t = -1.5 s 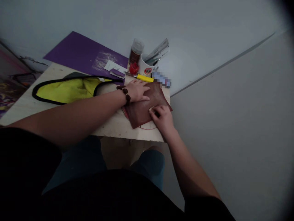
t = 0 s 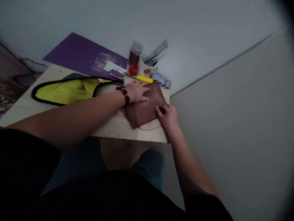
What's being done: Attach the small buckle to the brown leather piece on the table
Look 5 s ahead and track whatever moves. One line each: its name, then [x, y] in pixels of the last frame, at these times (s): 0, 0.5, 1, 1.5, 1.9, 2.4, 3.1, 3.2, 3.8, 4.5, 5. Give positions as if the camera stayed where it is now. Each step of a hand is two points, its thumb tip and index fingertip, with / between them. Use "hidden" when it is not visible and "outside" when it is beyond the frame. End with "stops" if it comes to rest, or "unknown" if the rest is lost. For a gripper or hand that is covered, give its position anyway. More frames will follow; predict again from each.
small metal buckle: [159, 109] [147, 114] [150, 110] [149, 111] [157, 108] [150, 111] [144, 114] [139, 117] [148, 113] [145, 114] [150, 112]
right hand: [153, 110]/[153, 110] [146, 115]/[145, 113] [157, 108]/[154, 108] [147, 112]/[148, 110] [153, 109]/[154, 108] [149, 112]/[149, 110] [146, 114]/[145, 112] [142, 118]/[141, 114] [149, 113]/[149, 111] [147, 114]/[147, 111] [149, 112]/[149, 110]

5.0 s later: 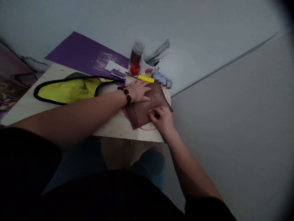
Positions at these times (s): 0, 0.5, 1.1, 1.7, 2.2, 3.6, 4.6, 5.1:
small metal buckle: [151, 112] [159, 109] [158, 110] [140, 119] [143, 117] [151, 115] [134, 143] hidden
yellow and grey cloth: [72, 89] [72, 89] [72, 89] [72, 89] [72, 89] [83, 101] [86, 186] outside
left hand: [150, 100]/[150, 90] [150, 99]/[150, 91] [150, 99]/[150, 90] [150, 99]/[150, 90] [150, 99]/[150, 90] [104, 71]/[100, 69] [137, 85]/[136, 88] [145, 150]/[145, 136]
right hand: [150, 113]/[150, 111] [154, 110]/[154, 109] [153, 112]/[153, 110] [143, 119]/[142, 116] [140, 119]/[140, 118] [152, 114]/[149, 113] [142, 143]/[136, 140] unknown

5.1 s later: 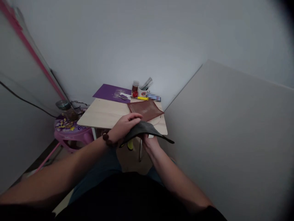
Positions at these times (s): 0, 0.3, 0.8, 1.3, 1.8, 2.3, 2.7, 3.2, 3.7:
yellow and grey cloth: [142, 130] [144, 134] [141, 131] [141, 140] [143, 137] [143, 144] stops
left hand: [141, 119]/[142, 118] [140, 127]/[141, 121] [139, 121]/[139, 123] [143, 137]/[148, 121] [142, 134]/[143, 126] [146, 136]/[148, 129] [143, 132]/[147, 129] [143, 131]/[145, 134] [143, 130]/[145, 128]

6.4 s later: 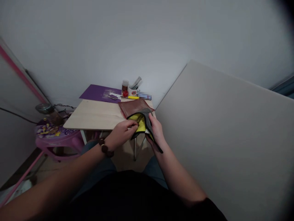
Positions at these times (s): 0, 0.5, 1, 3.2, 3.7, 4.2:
yellow and grey cloth: [142, 123] [140, 128] [141, 131] [140, 136] stops
left hand: [138, 126]/[139, 127] [141, 128]/[144, 118] [140, 128]/[144, 118] [141, 129]/[144, 125] [141, 131]/[143, 128] [140, 133]/[144, 130]

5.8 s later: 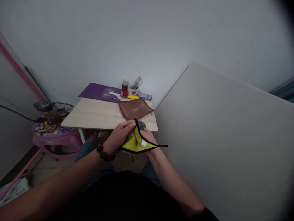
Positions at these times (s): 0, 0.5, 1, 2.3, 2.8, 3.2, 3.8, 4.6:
small metal buckle: hidden hidden [137, 128] [133, 124] [133, 123] [133, 122] [133, 121] [134, 115]
yellow and grey cloth: [138, 139] [139, 137] [141, 136] [138, 138] [138, 135] [137, 135] [138, 134] [139, 132]
left hand: [138, 123]/[140, 126] [136, 125]/[137, 122] [135, 128]/[129, 136] [134, 128]/[129, 133] [134, 127]/[131, 131] [133, 126]/[132, 129] [136, 123]/[135, 126] [137, 115]/[137, 115]

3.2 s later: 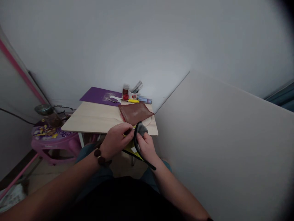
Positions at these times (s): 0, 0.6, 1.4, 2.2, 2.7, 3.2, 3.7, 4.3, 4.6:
small metal buckle: [134, 127] [134, 126] [135, 120] [134, 121] [135, 121] [130, 120] [130, 124] [131, 124] hidden
yellow and grey cloth: [138, 140] [139, 139] [139, 137] [141, 133] [142, 132] [141, 138] stops
left hand: [134, 130]/[133, 133] [137, 128]/[135, 131] [139, 121]/[138, 120] [140, 122]/[140, 122] [140, 125]/[141, 124] [134, 124]/[134, 117] [133, 118]/[135, 119] [135, 121]/[135, 120] [137, 124]/[140, 127]
right hand: [136, 133]/[135, 138] [138, 134]/[139, 139] [141, 129]/[138, 128] [138, 132]/[141, 140] [139, 131]/[139, 135] [142, 130]/[139, 131] [142, 130]/[139, 132] [143, 129]/[139, 132] [139, 129]/[137, 132]

